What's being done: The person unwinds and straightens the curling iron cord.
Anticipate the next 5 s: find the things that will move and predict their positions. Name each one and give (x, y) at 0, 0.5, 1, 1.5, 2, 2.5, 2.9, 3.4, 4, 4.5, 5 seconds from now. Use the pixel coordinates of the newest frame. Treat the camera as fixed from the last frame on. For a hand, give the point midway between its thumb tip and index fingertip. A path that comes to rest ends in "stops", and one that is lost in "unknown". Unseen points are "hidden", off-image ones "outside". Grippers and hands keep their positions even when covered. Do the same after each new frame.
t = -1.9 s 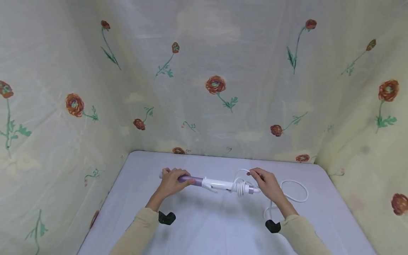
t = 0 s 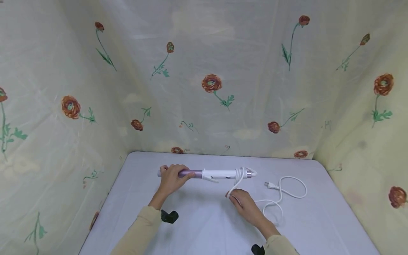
right hand: (234, 192) (240, 192) (257, 170) (250, 177) (229, 183) (232, 184) (231, 186) (235, 183) (243, 170) (247, 168) (251, 169)

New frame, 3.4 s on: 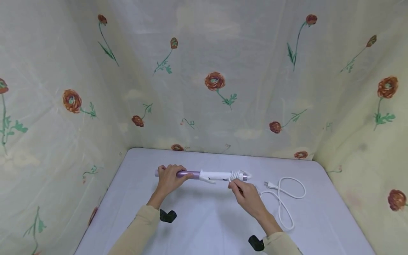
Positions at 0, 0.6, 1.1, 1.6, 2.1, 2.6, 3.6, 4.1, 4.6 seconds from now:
right hand: (236, 182) (244, 170) (248, 167) (252, 169) (243, 181) (237, 190) (252, 163) (258, 162) (254, 179)

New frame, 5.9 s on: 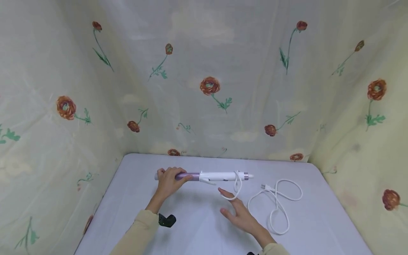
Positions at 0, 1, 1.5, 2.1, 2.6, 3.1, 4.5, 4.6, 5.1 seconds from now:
white and purple curling iron with cord: (204, 176) (202, 179) (203, 183) (203, 185) (202, 176) (202, 173) (199, 184) (199, 179) (201, 171)
right hand: (227, 195) (237, 187) (239, 177) (247, 175) (236, 192) (229, 190) (248, 171) (248, 174) (245, 194)

